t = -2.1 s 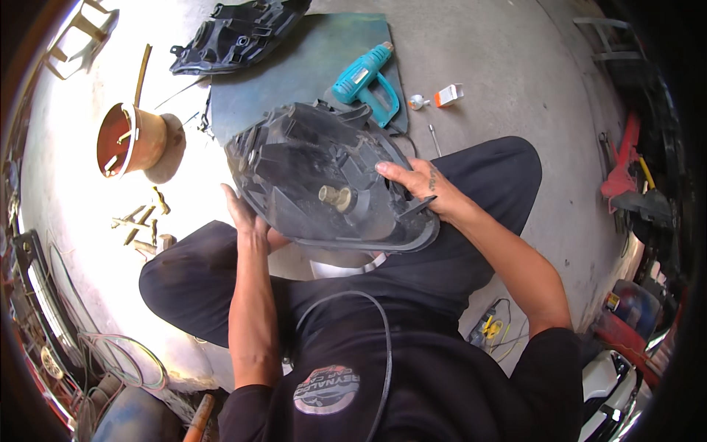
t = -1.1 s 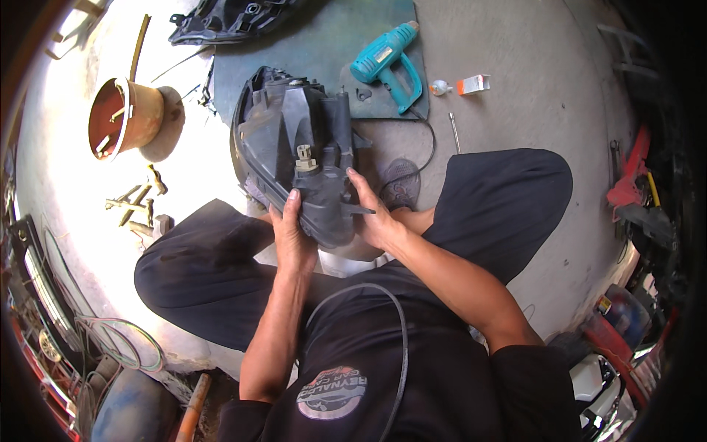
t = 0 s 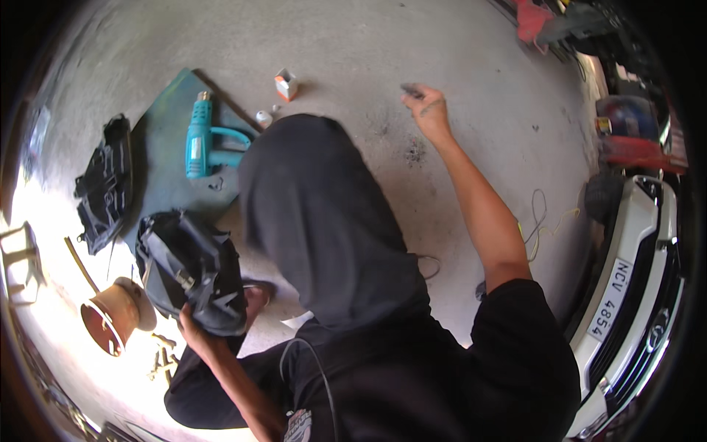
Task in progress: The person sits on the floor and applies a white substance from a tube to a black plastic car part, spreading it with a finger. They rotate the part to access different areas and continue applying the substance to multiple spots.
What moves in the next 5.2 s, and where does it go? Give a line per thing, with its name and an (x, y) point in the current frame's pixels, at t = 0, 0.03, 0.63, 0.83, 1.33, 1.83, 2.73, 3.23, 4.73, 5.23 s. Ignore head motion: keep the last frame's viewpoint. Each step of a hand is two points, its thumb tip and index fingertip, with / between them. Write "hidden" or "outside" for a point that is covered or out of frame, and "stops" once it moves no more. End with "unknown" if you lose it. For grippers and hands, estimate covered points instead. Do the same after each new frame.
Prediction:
black plastic headlight housing: (190, 271) (191, 261) (169, 235) (175, 244) (177, 249) (182, 244) stops
left hand: (187, 296)/(193, 285) (184, 297)/(189, 286) (180, 282)/(167, 283) (177, 283)/(162, 287) (179, 273)/(163, 278) (190, 264)/(168, 281) (192, 259)/(171, 271) stops
right hand: (403, 94)/(403, 86) (407, 104)/(407, 95) (394, 124)/(393, 112) (391, 129)/(392, 121) (389, 126)/(393, 128) (264, 165)/(264, 160) (195, 207)/(192, 204) (197, 205)/(194, 202) (216, 212)/(210, 211) (217, 211)/(210, 212)

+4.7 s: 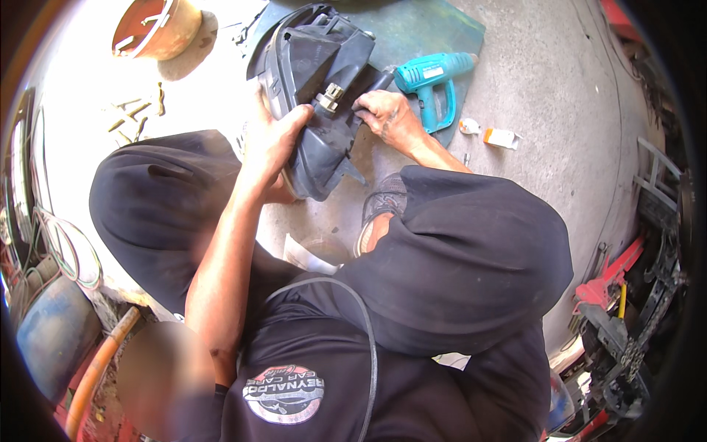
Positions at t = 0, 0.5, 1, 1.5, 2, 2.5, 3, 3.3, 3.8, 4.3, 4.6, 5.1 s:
small white glue bottle: (468, 126) (468, 126) (468, 126) (468, 126) (468, 126) (468, 126) (468, 126) (468, 126) (469, 125) (431, 110) (381, 98) (370, 98)
right hand: (361, 116)/(359, 109) (362, 117)/(359, 110) (364, 117)/(360, 110) (361, 112)/(359, 104) (359, 112)/(355, 102) (370, 114)/(368, 105) (401, 107)/(397, 101) (469, 160)/(477, 160) (462, 127)/(471, 130) (427, 120)/(437, 103) (395, 111)/(387, 90) (386, 102)/(381, 92)

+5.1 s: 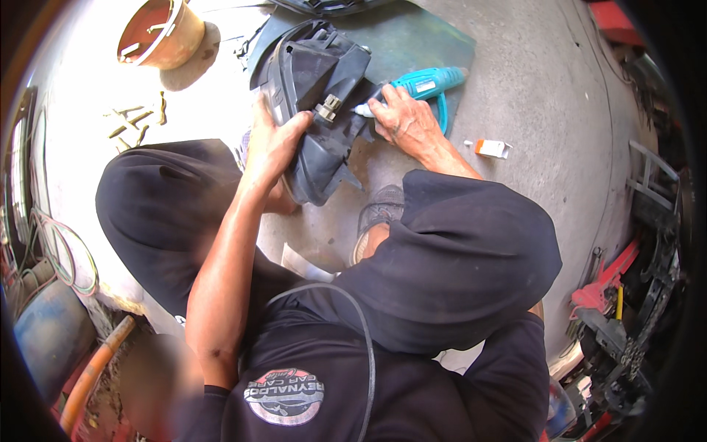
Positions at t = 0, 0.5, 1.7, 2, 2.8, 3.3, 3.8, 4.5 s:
small white glue bottle: (368, 110) (367, 109) (368, 120) (369, 123) (368, 127) (364, 129) (367, 132) (371, 129)
right hand: (383, 115)/(378, 106) (384, 122)/(374, 101) (387, 126)/(381, 114) (388, 135)/(376, 112) (386, 137)/(376, 115) (383, 132)/(382, 125) (385, 142)/(375, 121) (388, 139)/(379, 119)

